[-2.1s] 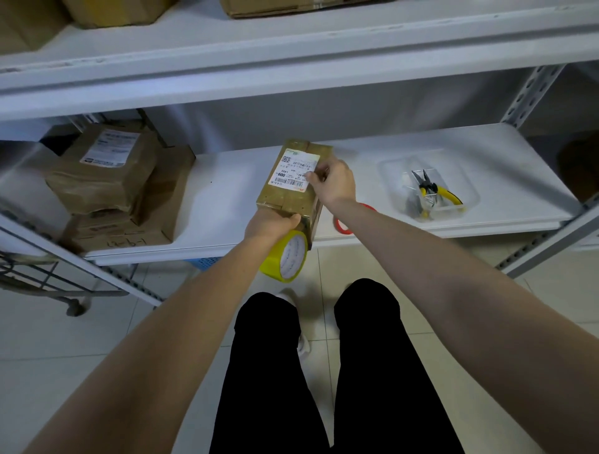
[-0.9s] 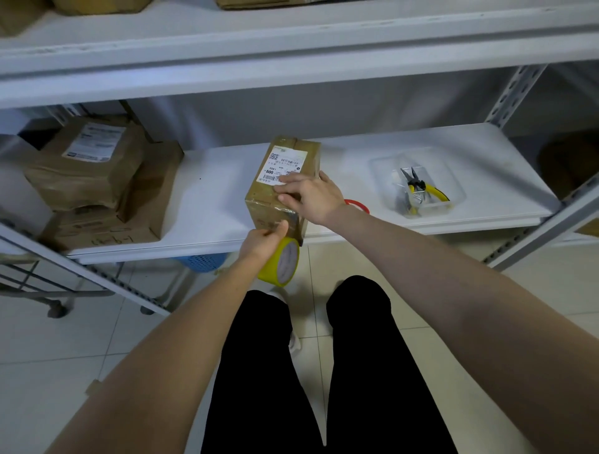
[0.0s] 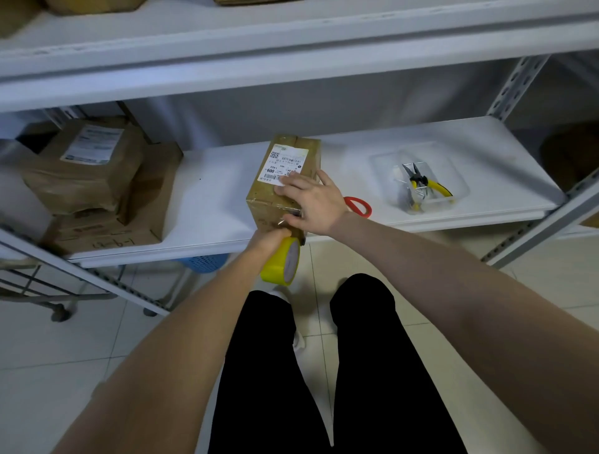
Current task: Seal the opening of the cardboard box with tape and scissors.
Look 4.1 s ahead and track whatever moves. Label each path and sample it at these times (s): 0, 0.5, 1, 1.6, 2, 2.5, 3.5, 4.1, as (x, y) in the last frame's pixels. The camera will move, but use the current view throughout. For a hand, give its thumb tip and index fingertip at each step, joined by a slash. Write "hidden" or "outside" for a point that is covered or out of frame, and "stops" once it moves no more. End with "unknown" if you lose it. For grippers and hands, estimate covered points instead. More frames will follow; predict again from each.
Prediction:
red-handled scissors: (355, 205) (343, 204) (352, 205) (360, 247) (343, 245) (339, 238) (352, 206) (350, 206)
left hand: (297, 231)/(289, 223) (293, 221)/(292, 227) (293, 223)/(293, 226) (302, 233)/(291, 229) (301, 235)/(293, 233) (301, 236)/(289, 234) (291, 218)/(276, 223) (291, 232)/(282, 237)
right hand: (284, 215)/(278, 185) (346, 201)/(358, 199) (341, 215)/(357, 218) (335, 239)/(353, 259) (312, 237)/(335, 251) (312, 237)/(335, 243) (354, 209)/(362, 214) (292, 225)/(288, 195)

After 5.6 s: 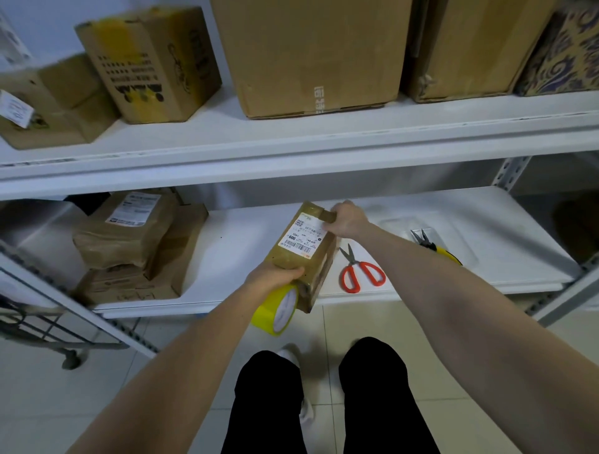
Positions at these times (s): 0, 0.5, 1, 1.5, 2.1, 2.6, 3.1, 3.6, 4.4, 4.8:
small cardboard box with blue print: (303, 251) (302, 256) (298, 249) (301, 247) (300, 247) (300, 247) (282, 253) (291, 260) (291, 268) (285, 266)
yellow tape roll: (275, 309) (248, 301) (246, 317) (251, 321) (252, 315) (255, 303) (240, 292) (249, 293) (232, 306) (239, 314)
left hand: (310, 268)/(293, 265) (253, 267)/(250, 278) (252, 285)/(245, 290) (257, 290)/(250, 297) (259, 285)/(253, 291) (266, 270)/(267, 275) (245, 255)/(247, 259) (257, 260)/(259, 263) (239, 274)/(237, 281) (249, 282)/(248, 287)
right hand: (321, 223)/(332, 217) (331, 225)/(344, 230) (300, 244)/(296, 229) (262, 258)/(270, 248) (263, 256)/(266, 246) (336, 258)/(345, 237) (316, 241)/(322, 233) (321, 231)/(330, 225) (284, 256)/(314, 235) (288, 258)/(277, 236)

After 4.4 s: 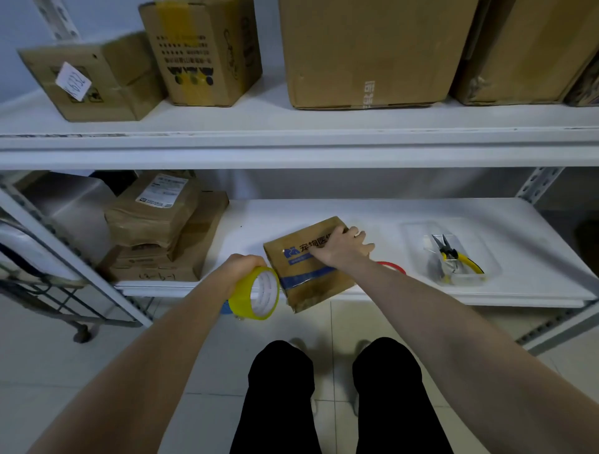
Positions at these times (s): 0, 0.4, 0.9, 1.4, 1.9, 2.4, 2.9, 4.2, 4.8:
small cardboard box with blue print: (312, 262) (305, 260) (306, 253) (306, 250) stops
yellow tape roll: (255, 293) (261, 301) (257, 303) (256, 297) (261, 299) (274, 292) (267, 301) (272, 298) (273, 300)
left hand: (264, 263)/(260, 270) (273, 271)/(270, 276) (275, 275)/(275, 276) (273, 273)/(272, 273) (275, 268)/(273, 275) (284, 257)/(274, 268) (282, 270)/(277, 282) (275, 269)/(270, 279) (276, 271)/(270, 282)
right hand: (308, 249)/(337, 231) (311, 251)/(300, 229) (289, 257)/(297, 232) (294, 288)/(284, 255) (262, 261)/(271, 273) (283, 253)/(279, 260) (278, 246)/(280, 252) (284, 237)/(289, 243) (284, 244)/(289, 247)

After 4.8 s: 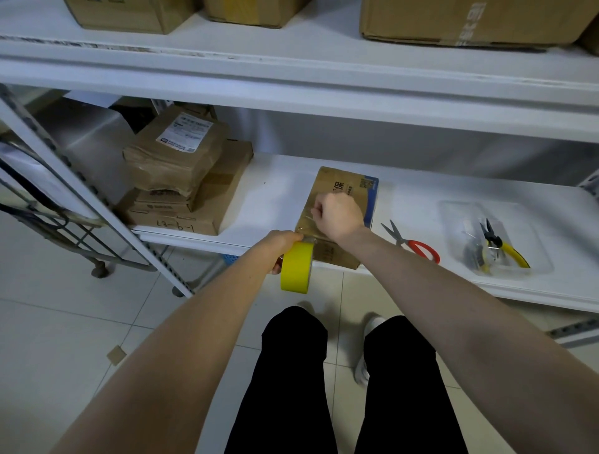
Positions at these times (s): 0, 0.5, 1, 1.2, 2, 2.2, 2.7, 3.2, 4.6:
yellow tape roll: (297, 267) (297, 267) (299, 268) (298, 268) (293, 282) (290, 282) (305, 277) (304, 278) (297, 280)
left hand: (302, 236)/(295, 247) (303, 235)/(296, 247) (302, 236)/(298, 247) (304, 234)/(305, 241) (303, 248)/(305, 261) (304, 248)/(305, 261) (310, 247)/(307, 265) (307, 255)/(307, 262) (314, 255)/(292, 257)
right hand: (315, 208)/(319, 212) (312, 206)/(320, 203) (292, 223)/(307, 211) (303, 225)/(309, 212) (306, 235)/(310, 214) (298, 236)/(313, 214) (305, 244)/(316, 216) (304, 246)/(317, 224) (402, 254)/(417, 254)

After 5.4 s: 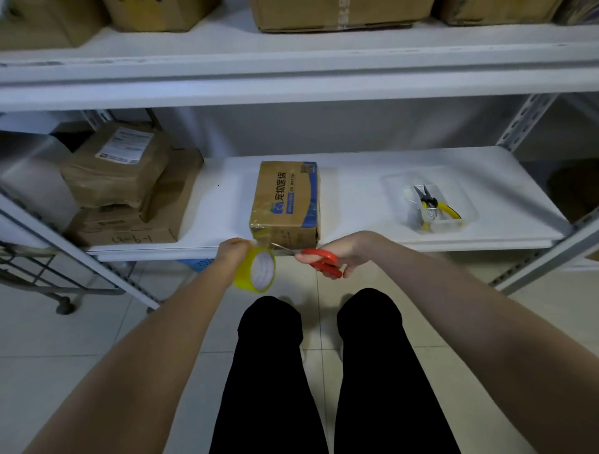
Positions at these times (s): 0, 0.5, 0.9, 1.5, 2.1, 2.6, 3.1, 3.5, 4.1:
yellow tape roll: (255, 269) (256, 274) (255, 278) (248, 277) (240, 253) (238, 263) (237, 267) (238, 249) (310, 251)
red-handled scissors: (314, 258) (291, 245) (294, 248) (337, 249) (366, 222) (342, 227) stops
left hand: (255, 243)/(252, 243) (258, 246)/(252, 247) (256, 247)/(247, 245) (261, 249)/(250, 249) (253, 225)/(251, 226) (260, 236)/(256, 238) (248, 238)/(248, 238) (241, 220)/(243, 219) (261, 207)/(241, 200)
right hand: (293, 257)/(323, 268) (274, 246)/(301, 255) (277, 255)/(302, 260) (329, 259)/(344, 252) (361, 236)/(373, 225) (297, 199)/(292, 197) (260, 232)/(254, 216) (247, 218)/(249, 223) (309, 222)/(309, 227)

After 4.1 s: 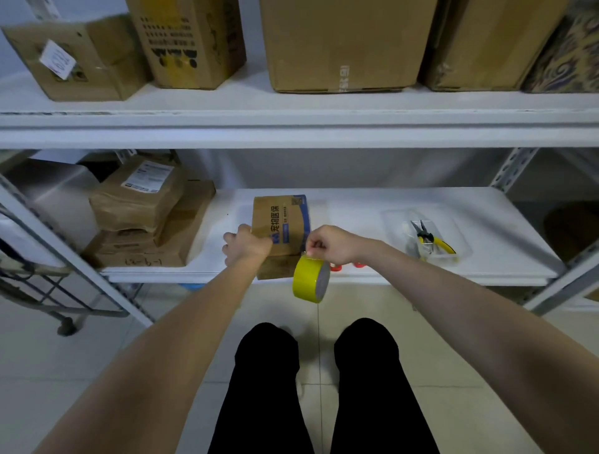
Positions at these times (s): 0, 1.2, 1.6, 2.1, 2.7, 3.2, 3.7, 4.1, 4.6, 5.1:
yellow tape roll: (311, 279) (303, 279) (278, 300) (281, 295) (297, 286) (303, 282) (283, 288) (285, 283) (291, 283) (286, 284)
left hand: (266, 237)/(248, 229) (310, 266)/(309, 256) (302, 279)/(300, 276) (287, 272)/(289, 270) (289, 261)/(286, 267) (295, 271)/(291, 265) (294, 262)/(292, 260) (290, 251)/(281, 247) (291, 257)/(284, 254) (281, 250)/(287, 239)
right hand: (310, 252)/(310, 256) (307, 251)/(309, 258) (299, 259)/(298, 266) (302, 235)/(303, 240) (293, 248)/(291, 250) (293, 244)/(291, 246) (295, 231)/(296, 233) (291, 229)/(293, 230) (291, 234)/(295, 228) (293, 235)/(300, 237)

